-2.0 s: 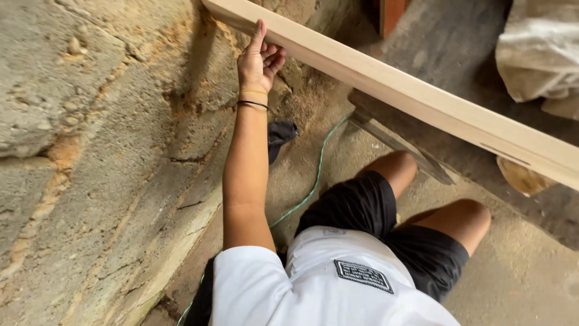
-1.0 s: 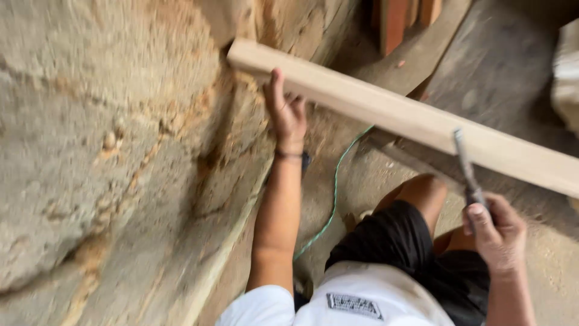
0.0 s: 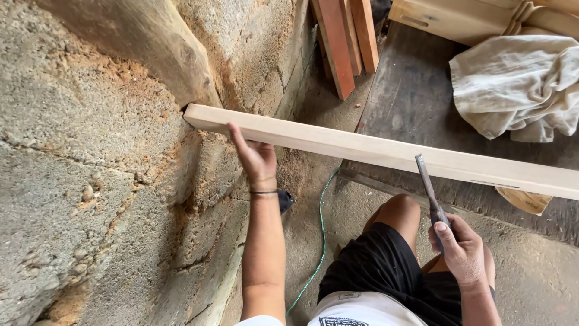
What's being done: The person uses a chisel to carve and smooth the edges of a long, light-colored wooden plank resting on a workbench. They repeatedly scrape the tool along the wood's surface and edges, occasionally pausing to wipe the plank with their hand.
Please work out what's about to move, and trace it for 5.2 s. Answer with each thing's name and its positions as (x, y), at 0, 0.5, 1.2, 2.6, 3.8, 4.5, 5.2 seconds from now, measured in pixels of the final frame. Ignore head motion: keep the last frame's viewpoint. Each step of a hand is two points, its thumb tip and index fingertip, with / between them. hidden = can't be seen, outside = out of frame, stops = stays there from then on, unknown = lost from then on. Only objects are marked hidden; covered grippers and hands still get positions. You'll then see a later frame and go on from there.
long light-colored wooden plank: (403, 156) (387, 154) (382, 153) (370, 167) stops
dark-handled metal chisel: (433, 202) (422, 200) (418, 205) (447, 198) (432, 194) (393, 180) (394, 183)
left hand: (230, 130)/(233, 114) (223, 130)/(231, 115) (354, 152)/(324, 132) (414, 168)/(416, 170) (399, 164)/(400, 165) (356, 156)/(358, 160) (358, 158)/(360, 160)
right hand: (441, 225)/(432, 221) (430, 219)/(425, 222) (420, 228)/(427, 216) (462, 218)/(463, 199) (446, 212)/(446, 195) (405, 197)/(406, 178) (405, 200)/(410, 182)

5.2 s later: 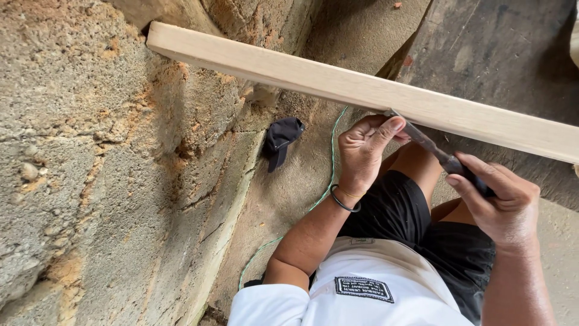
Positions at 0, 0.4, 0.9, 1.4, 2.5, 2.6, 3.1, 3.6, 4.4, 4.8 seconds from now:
long light-colored wooden plank: (398, 99) (398, 99) (398, 99) (393, 93) (381, 65) (380, 63) (379, 62) (377, 63) (381, 71) (383, 71)
dark-handled metal chisel: (440, 154) (432, 154) (413, 145) (440, 174) (288, 114) (282, 112) (275, 113) (270, 112) (269, 119) (246, 108)
left hand: (399, 122)/(401, 124) (387, 122)/(388, 126) (368, 114)/(369, 114) (345, 103)/(289, 71) (233, 89)/(198, 51) (238, 87)/(201, 49) (239, 82)/(209, 51) (237, 78)/(215, 52) (238, 77)/(213, 48) (225, 72)/(211, 48)
right hand: (449, 178)/(462, 157) (440, 175)/(453, 153) (423, 168)/(434, 145) (446, 199)/(460, 175) (311, 141)/(303, 118) (304, 140)/(299, 117) (299, 140)/(289, 116) (293, 139)/(285, 114) (293, 146)/(278, 122) (274, 133)/(258, 110)

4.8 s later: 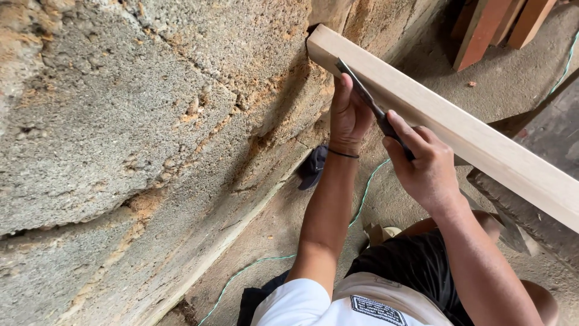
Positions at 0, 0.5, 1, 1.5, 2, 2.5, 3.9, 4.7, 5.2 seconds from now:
long light-colored wooden plank: (457, 129) (456, 130) (467, 134) (460, 131) (456, 131) (458, 131) (464, 140) (474, 147) (476, 143)
dark-handled metal chisel: (376, 110) (370, 104) (363, 112) (393, 125) (375, 112) (370, 109) (435, 157) (427, 145) (466, 169)
left hand: (346, 77)/(341, 54) (338, 72)/(347, 53) (297, 74)/(346, 41) (319, 73)/(341, 44) (354, 82)/(346, 53) (348, 81)/(343, 53) (345, 88)/(364, 64) (339, 86)/(368, 68) (383, 98)/(376, 77)
right hand: (389, 140)/(390, 115) (387, 135)/(386, 107) (377, 143)/(378, 115) (405, 158)/(409, 134) (387, 144)/(391, 118) (383, 140)/(384, 113) (448, 188)/(454, 167) (443, 178)/(448, 156) (476, 201)/(488, 181)

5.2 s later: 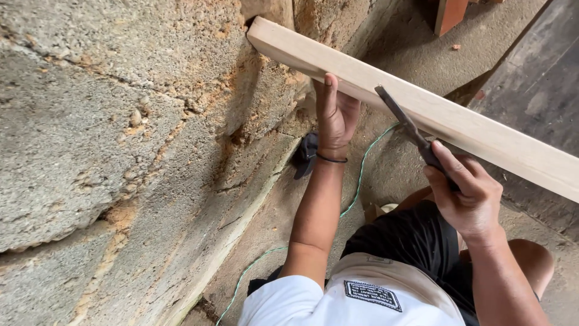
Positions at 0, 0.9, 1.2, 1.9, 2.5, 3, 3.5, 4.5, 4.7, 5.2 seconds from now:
long light-colored wooden plank: (425, 110) (428, 108) (428, 111) (430, 112) (430, 116) (431, 112) (431, 110) (494, 151) (522, 156) (522, 156)
dark-handled metal chisel: (417, 138) (389, 130) (386, 126) (381, 120) (421, 127) (401, 137) (380, 125) outside outside outside
left hand: (329, 79)/(321, 59) (295, 87)/(326, 55) (296, 88)/(325, 57) (296, 88)/(320, 56) (326, 79)/(323, 59) (337, 102)/(329, 64) (349, 91)/(322, 59) (418, 105)/(368, 102) (468, 124)/(453, 96) outside
right hand: (431, 168)/(438, 146) (408, 158)/(408, 137) (406, 158)/(407, 136) (401, 150)/(399, 128) (427, 162)/(435, 133) (417, 169)/(421, 143) (397, 156)/(398, 132) outside outside outside

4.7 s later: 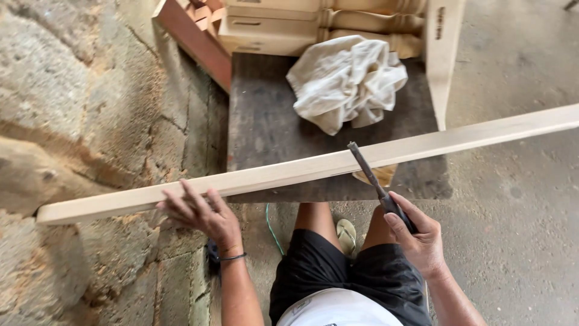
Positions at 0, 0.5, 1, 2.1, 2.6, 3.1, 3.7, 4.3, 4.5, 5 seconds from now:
long light-colored wooden plank: (317, 168) (317, 168) (317, 168) (313, 167) (320, 176) (326, 174) (327, 173) (337, 173) stops
dark-handled metal chisel: (378, 188) (491, 192) (507, 188) (509, 223) (496, 225) (482, 227) (455, 208) (438, 200) (434, 200) (428, 199)
left hand: (207, 189)/(183, 182) (434, 185)/(428, 149) (375, 191)/(360, 157) (304, 182)/(298, 155) (325, 184)/(326, 172) (359, 181)/(335, 158) (305, 189)/(295, 154) (405, 185)/(409, 189) (398, 186)/(403, 189) (391, 186)/(396, 193)
right hand: (388, 219)/(392, 195) (492, 223)/(502, 201) (516, 213)/(512, 197) (504, 195)/(504, 198) unknown

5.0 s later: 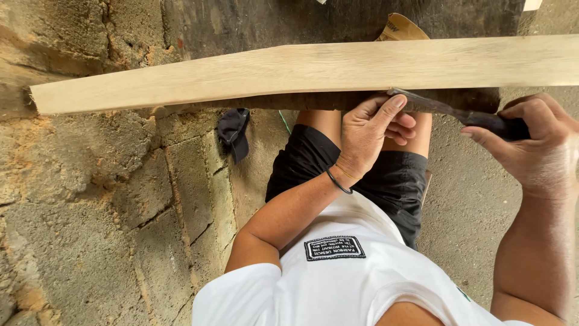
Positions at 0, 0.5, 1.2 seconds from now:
dark-handled metal chisel: (457, 113) (443, 111) (502, 110)
left hand: (399, 100)/(404, 110) (384, 100)/(391, 109) (446, 100)/(450, 108)
right hand: (463, 131)/(506, 119) (450, 127)/(494, 116) (508, 124)/(549, 114)

